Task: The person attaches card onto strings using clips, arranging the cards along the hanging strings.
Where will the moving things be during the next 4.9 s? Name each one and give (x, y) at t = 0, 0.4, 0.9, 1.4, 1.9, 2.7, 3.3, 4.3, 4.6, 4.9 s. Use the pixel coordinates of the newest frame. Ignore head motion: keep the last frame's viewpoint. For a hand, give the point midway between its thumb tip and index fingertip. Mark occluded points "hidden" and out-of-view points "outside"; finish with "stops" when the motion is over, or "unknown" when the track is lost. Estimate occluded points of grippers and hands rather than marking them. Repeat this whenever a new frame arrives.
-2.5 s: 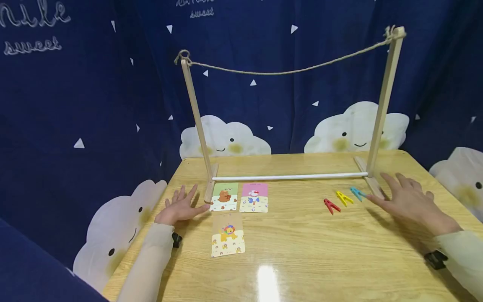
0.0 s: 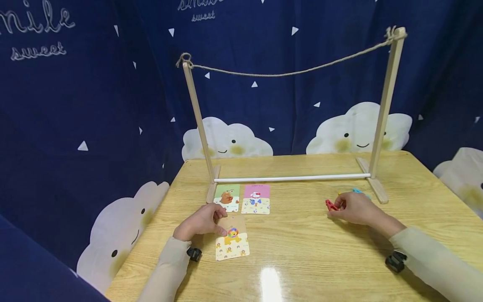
tan lion card: (232, 237) (231, 236) (231, 231) (229, 226) (229, 215) (228, 180) (227, 156) (229, 122) (231, 117) (230, 114)
red clothespin: (331, 206) (329, 205) (327, 199) (327, 181) (323, 165) (314, 138) (308, 111) (287, 82) (278, 73) (268, 68)
left hand: (228, 225) (228, 224) (229, 217) (229, 210) (227, 197) (223, 166) (222, 146) (225, 111) (226, 105) (224, 101)
right hand: (334, 213) (334, 212) (333, 205) (333, 186) (331, 169) (322, 139) (315, 109) (294, 76) (284, 65) (272, 58)

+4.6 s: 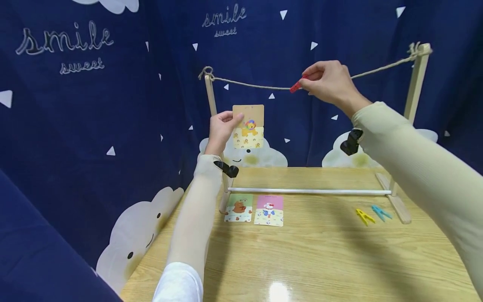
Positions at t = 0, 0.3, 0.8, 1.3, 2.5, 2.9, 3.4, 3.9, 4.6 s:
tan lion card: (248, 127) (247, 124) (249, 119) (249, 116) (249, 114) (249, 114) (250, 114) (252, 113) (254, 122)
red clothespin: (297, 86) (286, 81) (268, 75) (256, 78) (252, 88) (252, 88) (253, 88) (254, 88) (255, 97)
left hand: (244, 116) (242, 111) (243, 104) stops
right hand: (303, 78) (291, 71) (272, 63) (259, 69) (253, 79) (253, 78) (253, 77) (253, 77) (261, 73)

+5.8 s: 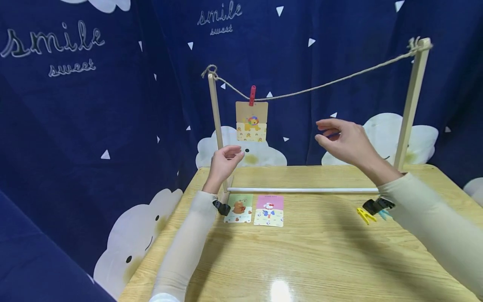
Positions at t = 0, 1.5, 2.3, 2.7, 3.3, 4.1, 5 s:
left hand: (244, 150) (246, 193) (248, 200) stops
right hand: (318, 131) (356, 200) (362, 213) (366, 217) stops

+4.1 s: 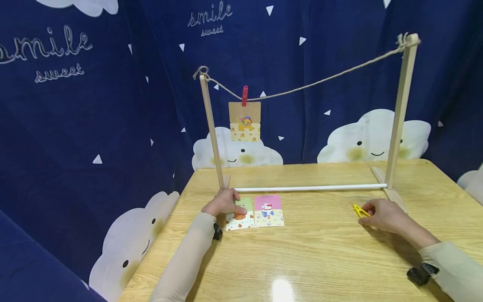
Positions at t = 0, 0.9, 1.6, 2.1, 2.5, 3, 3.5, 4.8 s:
green cartoon animal card: (240, 213) (240, 215) (239, 212) (237, 210) (238, 209) (238, 206) (238, 201) (248, 188)
yellow clothespin: (361, 211) (361, 211) (361, 210) (360, 209) (360, 209) (359, 209) (359, 209) (351, 196)
left hand: (244, 206) (244, 203) (244, 197) (242, 193) (242, 192) (242, 188) (241, 183) (247, 174)
right hand: (363, 216) (363, 217) (362, 215) (362, 214) (362, 214) (361, 214) (360, 213) (353, 200)

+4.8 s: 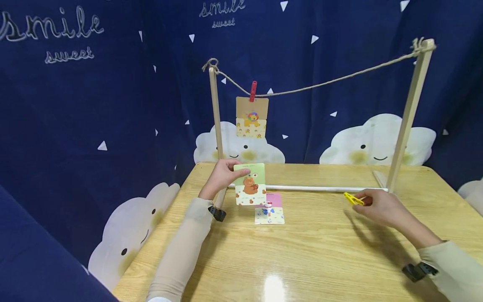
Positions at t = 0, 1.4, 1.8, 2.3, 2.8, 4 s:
green cartoon animal card: (251, 185) (267, 173) (272, 167) (277, 161) (283, 154) (293, 141)
yellow clothespin: (353, 199) (343, 157) (341, 143) (342, 123) (340, 109) (318, 75)
left hand: (250, 171) (267, 159) (271, 153) (277, 147) (283, 141) (291, 129)
right hand: (355, 203) (347, 159) (346, 144) (348, 124) (349, 106) (322, 66)

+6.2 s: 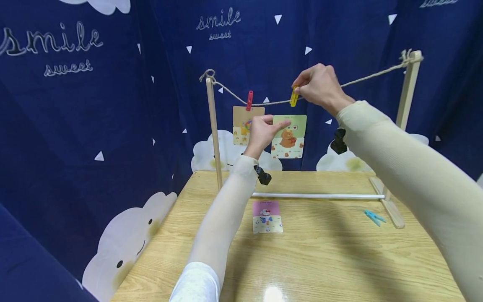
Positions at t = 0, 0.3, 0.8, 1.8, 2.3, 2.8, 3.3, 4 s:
left hand: (287, 125) (287, 125) (290, 119) (287, 121) (287, 124) (284, 133) (278, 146) (266, 173)
right hand: (298, 88) (296, 89) (296, 92) (293, 94) (294, 95) (294, 94) (301, 86) (332, 128)

